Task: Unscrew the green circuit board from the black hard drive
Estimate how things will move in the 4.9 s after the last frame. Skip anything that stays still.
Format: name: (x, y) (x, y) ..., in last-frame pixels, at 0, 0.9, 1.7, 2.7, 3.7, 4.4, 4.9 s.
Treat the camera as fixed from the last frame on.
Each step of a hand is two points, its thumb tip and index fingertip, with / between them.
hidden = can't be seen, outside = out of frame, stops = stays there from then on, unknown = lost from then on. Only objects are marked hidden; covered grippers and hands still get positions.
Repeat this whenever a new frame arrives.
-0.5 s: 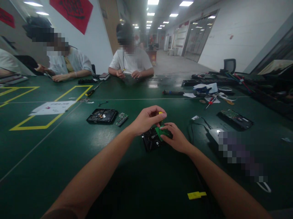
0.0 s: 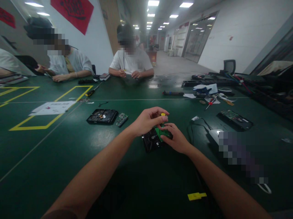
left hand: (167, 118)/(169, 115) (165, 112)/(167, 117) (163, 110)/(166, 112) (164, 113)/(169, 110) (166, 114)/(162, 111) (166, 114)/(164, 114) (164, 111)/(168, 112)
right hand: (163, 136)/(161, 130) (163, 135)/(161, 130) (163, 131)/(163, 124) (162, 131)/(163, 122) (162, 132)/(163, 123) (167, 127)/(166, 123) (177, 128)/(173, 122)

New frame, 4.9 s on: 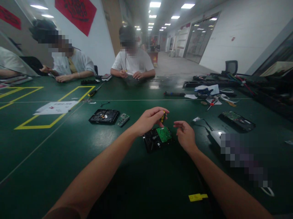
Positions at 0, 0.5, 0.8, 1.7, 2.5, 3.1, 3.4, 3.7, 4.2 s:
left hand: (165, 112)/(169, 113) (168, 115)/(168, 112) (164, 111)/(168, 112) (165, 111)/(169, 112) (164, 112)/(168, 112) (169, 117)/(165, 116) (169, 117)/(169, 114) (165, 112)/(169, 112) (169, 118)/(164, 115)
right hand: (179, 129)/(175, 123) (174, 127)/(173, 123) (173, 127)/(173, 124) (177, 130)/(172, 125) stops

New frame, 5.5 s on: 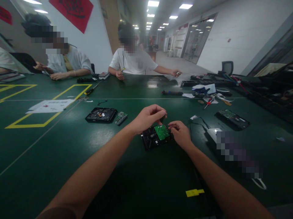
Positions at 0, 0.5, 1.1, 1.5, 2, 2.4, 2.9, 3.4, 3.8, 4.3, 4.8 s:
left hand: (166, 112)/(166, 114) (163, 108)/(167, 111) (165, 110)/(160, 113) (162, 108)/(165, 112) (163, 110)/(161, 110) (163, 111)/(163, 110) (165, 111)/(162, 113) (160, 107)/(164, 110) (163, 109)/(161, 112) (162, 108)/(165, 111) (165, 112)/(163, 111)
right hand: (173, 129)/(169, 125) (172, 128)/(169, 125) (172, 128)/(168, 126) (172, 128)/(168, 126) (171, 128)/(168, 126) (171, 128)/(168, 126) (164, 130)/(162, 128) (162, 133)/(161, 128) stops

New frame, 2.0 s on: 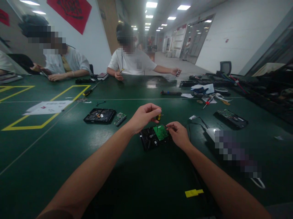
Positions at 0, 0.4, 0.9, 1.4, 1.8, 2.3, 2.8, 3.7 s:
right hand: (171, 128)/(167, 126) (171, 128)/(167, 126) (163, 130)/(161, 128) (162, 133)/(161, 128) stops

